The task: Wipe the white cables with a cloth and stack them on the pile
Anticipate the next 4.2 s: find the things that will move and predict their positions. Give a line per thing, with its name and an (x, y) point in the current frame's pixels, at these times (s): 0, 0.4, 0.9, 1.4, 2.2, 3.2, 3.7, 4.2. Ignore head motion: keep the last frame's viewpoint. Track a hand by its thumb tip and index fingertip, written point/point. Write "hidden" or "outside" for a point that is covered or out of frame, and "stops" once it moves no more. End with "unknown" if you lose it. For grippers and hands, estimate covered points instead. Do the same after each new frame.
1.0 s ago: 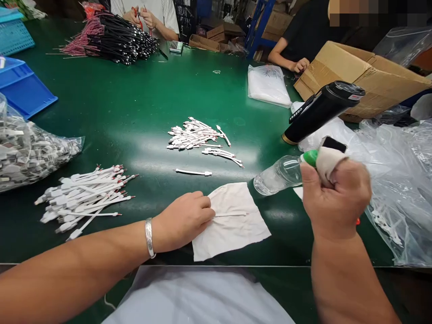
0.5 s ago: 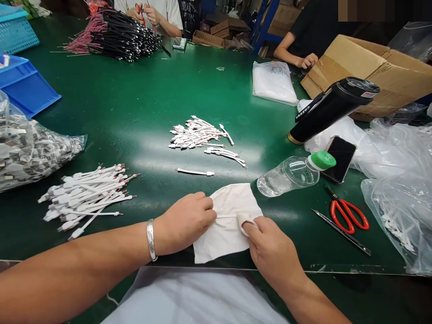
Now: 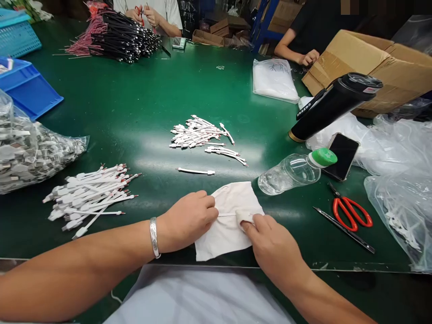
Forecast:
small white wiping cloth: (244, 218) (244, 218) (257, 222) (267, 225) (240, 236) (261, 237) stops
short white cable: (227, 213) (227, 214) (227, 212) (227, 212) (231, 219) (235, 217) stops
short white cable: (196, 171) (196, 171) (198, 171) (208, 190) (228, 229) (237, 230) stops
left hand: (214, 215)/(209, 221) (215, 216)/(209, 223) (202, 185)/(207, 187) (221, 167)/(225, 171) (227, 226)/(222, 232) (224, 227)/(217, 231) stops
right hand: (259, 226)/(246, 224) (259, 228)/(244, 227) (267, 232)/(253, 228) (272, 233)/(259, 226) (249, 240)/(235, 242) (274, 250)/(257, 241) (278, 249)/(261, 243) (277, 248)/(259, 239)

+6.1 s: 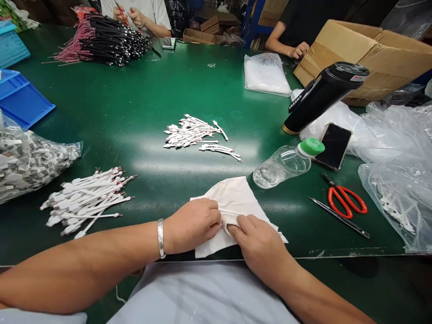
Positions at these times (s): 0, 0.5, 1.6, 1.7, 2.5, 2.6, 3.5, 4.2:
small white wiping cloth: (229, 225) (282, 224) (257, 226) (259, 226) (272, 218) (265, 219) (237, 228) (224, 227)
short white cable: (223, 224) (236, 224) (234, 223) (235, 222) (229, 219) (230, 219) (225, 221) (218, 226)
left hand: (220, 223)/(216, 230) (221, 222)/(215, 229) (221, 223)/(213, 228) (220, 223)/(212, 227) (212, 217)/(211, 218) (212, 220)/(212, 224) (216, 222)/(208, 230) (215, 222)/(207, 230)
right hand: (240, 229)/(231, 233) (287, 233)/(275, 230) (272, 232)/(255, 231) (272, 232)/(258, 233) (277, 226)/(265, 222) (271, 227)/(258, 221) (249, 234)/(234, 232) (235, 234)/(225, 236)

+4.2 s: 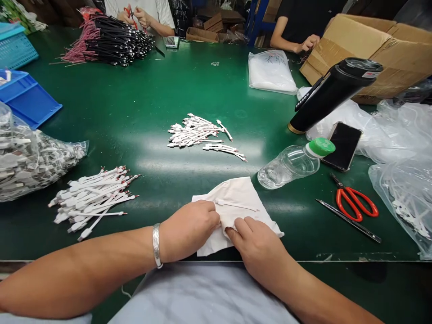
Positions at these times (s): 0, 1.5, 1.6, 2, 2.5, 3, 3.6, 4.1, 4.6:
small white wiping cloth: (228, 228) (238, 228) (229, 227) (234, 229) (231, 227) (231, 225) (295, 221) (267, 218) (268, 215)
short white cable: (221, 226) (224, 225) (222, 225) (223, 225) (222, 225) (221, 225) (236, 223) (237, 223) (240, 215)
left hand: (219, 223)/(210, 230) (218, 223)/(209, 230) (218, 223)/(209, 230) (217, 223)/(209, 231) (218, 223)/(209, 231) (219, 224)/(209, 231) (217, 223)/(209, 232) (216, 221)/(220, 217) (217, 213)/(216, 217)
right hand: (239, 235)/(229, 237) (248, 231)/(235, 235) (242, 231)/(230, 234) (243, 233)/(233, 235) (245, 231)/(233, 236) (246, 233)/(234, 237) (298, 229)/(285, 222) (261, 228)/(260, 220) (260, 231)/(261, 221)

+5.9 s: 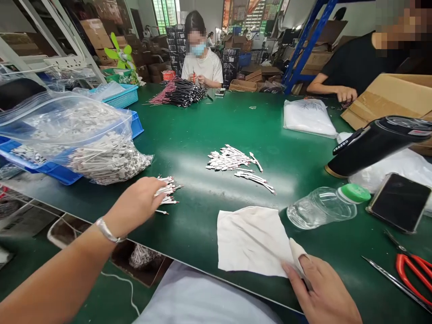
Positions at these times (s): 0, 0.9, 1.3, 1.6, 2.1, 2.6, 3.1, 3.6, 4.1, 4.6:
small white wiping cloth: (297, 253) (300, 254) (300, 253) (300, 253) (293, 254) (301, 259) (312, 250) stops
bunch of white cables: (222, 159) (231, 159) (229, 161) (223, 163) (222, 156) (235, 154) (255, 195) (242, 193) (242, 193) (239, 190)
left hand: (165, 194)/(167, 187) (218, 168)/(222, 161) (215, 167)/(216, 167) (211, 162)/(214, 160) (210, 157)/(211, 156) (227, 163)/(222, 166) (253, 205)/(266, 203) (246, 205)/(252, 208) (242, 204)/(245, 207) (244, 199)/(246, 206)
right hand: (286, 270)/(291, 260) (291, 265)/(293, 261) (292, 266)/(294, 261) (292, 266)/(294, 260) (285, 266)/(287, 255) (296, 250)/(293, 246) (236, 192)/(229, 188) (223, 201)/(230, 170) (224, 198)/(231, 170) (226, 198)/(234, 168)

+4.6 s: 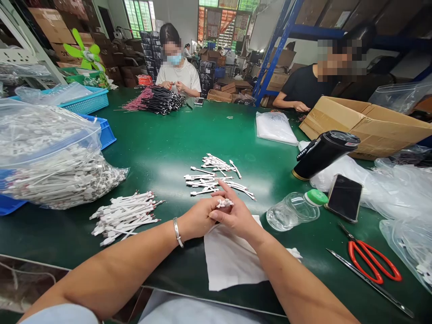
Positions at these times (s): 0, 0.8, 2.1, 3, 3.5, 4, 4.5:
bunch of white cables: (224, 203) (218, 220) (227, 214) (224, 212) (228, 211) (231, 213) (233, 212)
left hand: (230, 212)/(231, 219) (228, 215)/(230, 218) (226, 208)/(228, 209) (224, 206)/(222, 208) (225, 206)/(220, 208) (229, 213)/(226, 217) (225, 210)/(221, 211)
right hand: (212, 213)/(218, 181) (208, 232)/(202, 241) (217, 225)/(215, 223) (223, 216)/(220, 222) (233, 208)/(229, 216) (234, 209)/(226, 213) (238, 205)/(233, 211)

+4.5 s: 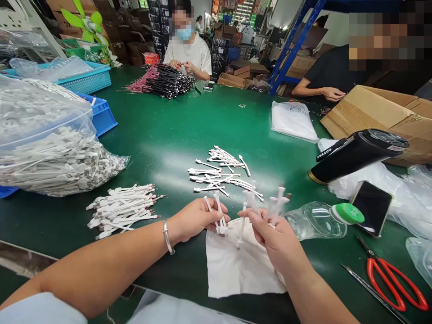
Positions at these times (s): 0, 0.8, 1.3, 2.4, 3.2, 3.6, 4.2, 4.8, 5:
bunch of white cables: (240, 217) (232, 221) (229, 220) (225, 235) (214, 218) (209, 209) (205, 203) (215, 220) (215, 219)
left hand: (231, 215)/(226, 213) (232, 217)/(229, 216) (234, 213)/(238, 216) (241, 243)/(246, 230) (223, 200)/(222, 201) (214, 192)/(216, 191) (212, 187)/(213, 185) (220, 199)/(225, 200) (220, 199)/(227, 201)
right hand: (248, 211)/(240, 216) (228, 226)/(221, 228) (223, 237)/(222, 235) (215, 254)/(209, 264) (223, 233)/(226, 241) (236, 240)/(242, 255) (235, 225)/(238, 230) (224, 232)/(227, 247) (226, 228)/(225, 232)

